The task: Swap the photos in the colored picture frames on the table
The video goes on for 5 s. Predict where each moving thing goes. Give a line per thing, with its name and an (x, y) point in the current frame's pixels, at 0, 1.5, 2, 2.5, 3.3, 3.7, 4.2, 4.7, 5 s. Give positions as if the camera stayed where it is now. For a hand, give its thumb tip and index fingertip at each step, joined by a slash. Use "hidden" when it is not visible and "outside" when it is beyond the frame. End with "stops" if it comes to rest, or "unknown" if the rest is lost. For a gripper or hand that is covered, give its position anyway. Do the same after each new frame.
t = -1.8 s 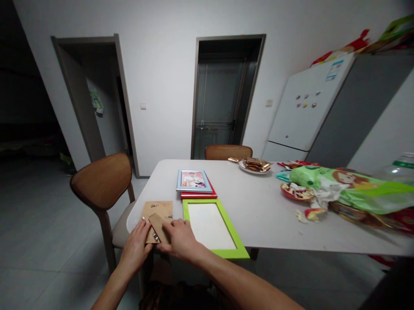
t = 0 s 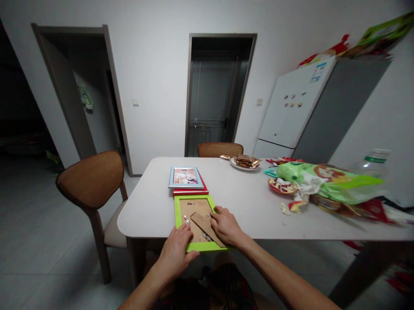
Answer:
left hand: (197, 255)/(195, 237) (195, 254)/(193, 237) (193, 253)/(193, 234) (192, 253)/(192, 238) (191, 262)/(190, 236) (191, 260)/(189, 235) (193, 262)/(193, 242) (207, 262)/(209, 238) (207, 260)/(209, 234)
right hand: (212, 217)/(211, 219) (197, 237)/(200, 245) (190, 221)/(187, 222) (187, 222)/(182, 222) (190, 200)/(191, 200) (190, 202)/(189, 202) (194, 194)/(194, 196) (190, 202)/(191, 203) (190, 201)/(192, 201)

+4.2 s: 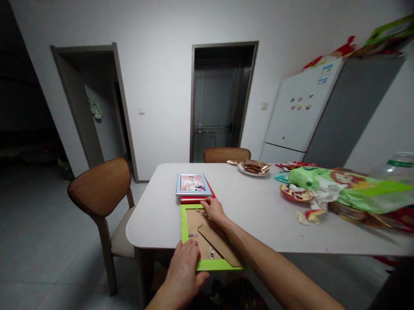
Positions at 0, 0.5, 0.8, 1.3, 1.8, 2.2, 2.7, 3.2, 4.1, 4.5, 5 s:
green picture frame: (208, 236) (207, 235) (205, 235) (208, 233) (238, 203) (255, 211) (249, 213) (256, 216) stops
light blue picture frame: (193, 183) (193, 183) (193, 183) (193, 183) (193, 183) (193, 183) (193, 183) (193, 186) (211, 229) (204, 232) (204, 232)
brown backing board of blue frame: hidden hidden hidden hidden hidden hidden hidden hidden (212, 230) (204, 231) (203, 230)
left hand: (205, 275)/(204, 252) (220, 276)/(221, 249) (220, 274)/(221, 244) (220, 272)/(220, 247) (249, 229)/(237, 212) (247, 231)/(238, 213) (235, 228)/(227, 214) unknown
right hand: (203, 201)/(203, 203) (199, 209)/(200, 210) (199, 208)/(201, 208) (218, 199)/(215, 201) (241, 218)/(232, 211) (274, 210)/(272, 205) (248, 202)/(249, 198) (195, 200)/(193, 195) (228, 222)/(220, 213) (223, 229)/(220, 221) (220, 227)/(216, 223)

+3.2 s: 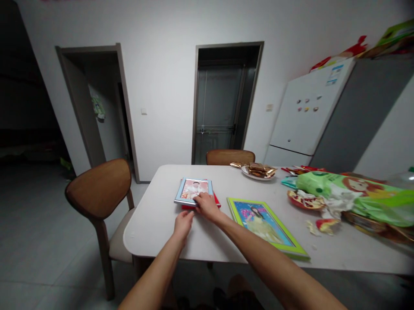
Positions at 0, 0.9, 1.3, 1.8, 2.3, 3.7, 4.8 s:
light blue picture frame: (195, 191) (214, 241) (206, 243) stops
brown backing board of blue frame: hidden (220, 247) (208, 244) (207, 243) (205, 243) (204, 243) (163, 233)
pink portrait photo with beige paper back: (195, 189) hidden hidden hidden hidden hidden (206, 238)
right hand: (197, 207)/(195, 201) (233, 234)/(224, 223) (227, 240)/(223, 230) (224, 238)/(219, 233) (211, 242)/(208, 236) (199, 220)/(197, 214) (218, 234)/(215, 226)

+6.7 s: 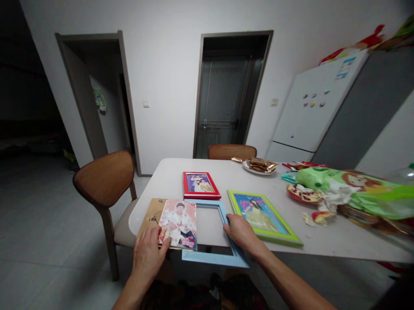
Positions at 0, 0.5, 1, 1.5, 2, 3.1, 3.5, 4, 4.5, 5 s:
brown backing board of blue frame: (155, 217) (155, 217) (155, 217) (155, 217) (155, 217) (159, 217) (190, 223) (213, 227) (208, 225) (208, 226)
pink portrait photo with beige paper back: (179, 224) (177, 222) (192, 209) (213, 224) (212, 227) (212, 220) (212, 220) hidden hidden hidden
left hand: (167, 236)/(163, 230) (174, 249)/(184, 228) (175, 213)/(177, 204) (199, 249)/(195, 229) (210, 267)/(203, 238) (154, 237)/(153, 222) (192, 246)/(188, 225) (205, 248)/(202, 234) (206, 264)/(201, 242) (207, 263)/(199, 243)
right hand: (226, 223)/(227, 222) (195, 225)/(189, 213) (202, 213)/(197, 209) (225, 217)/(217, 208) (222, 218)/(220, 212) (168, 235)/(166, 223) (212, 242)/(203, 228) (230, 248)/(222, 234) (226, 249)/(218, 234) (218, 222)/(215, 220)

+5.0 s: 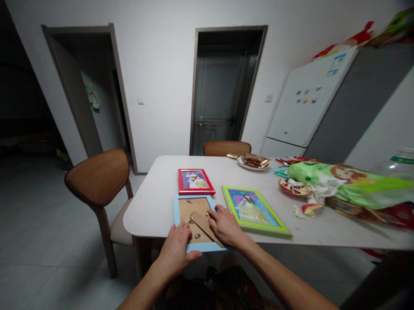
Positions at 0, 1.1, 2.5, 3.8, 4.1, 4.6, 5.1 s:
light blue picture frame: (199, 222) (198, 222) (198, 224) (200, 221) (199, 223) (206, 214) (236, 183)
brown backing board of blue frame: (198, 220) (197, 218) (196, 224) (199, 220) (200, 220) (208, 214) hidden
left hand: (200, 257)/(193, 238) (196, 257)/(193, 238) (197, 259)/(192, 239) (194, 255)/(191, 240) (193, 254)/(191, 233) (202, 247)/(203, 240) (238, 208)/(225, 201)
right hand: (211, 217)/(209, 215) (194, 226)/(191, 227) (190, 199)/(193, 199) (204, 245)/(195, 240) (205, 246)/(198, 244) (230, 217)/(224, 212) (233, 204)/(231, 198)

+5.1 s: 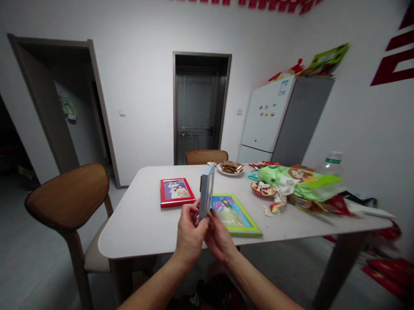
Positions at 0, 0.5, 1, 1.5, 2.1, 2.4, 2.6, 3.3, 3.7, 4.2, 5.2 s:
light blue picture frame: (207, 193) (227, 208) (229, 211) stops
red picture frame with purple photo: (176, 190) (176, 190) (176, 190) (174, 194) (178, 204) (173, 230) (177, 233) (177, 235) stops
left hand: (209, 216)/(199, 211) (215, 224)/(212, 212) (191, 216)/(184, 207) unknown
right hand: (208, 213)/(207, 207) (246, 208)/(244, 201) (215, 205)/(212, 197) (176, 210)/(175, 207) (184, 201)/(185, 192) (190, 226)/(193, 210) (196, 236)/(196, 220) (198, 231)/(196, 233) (193, 223)/(191, 225) (181, 254)/(177, 255) (172, 219)/(173, 218)

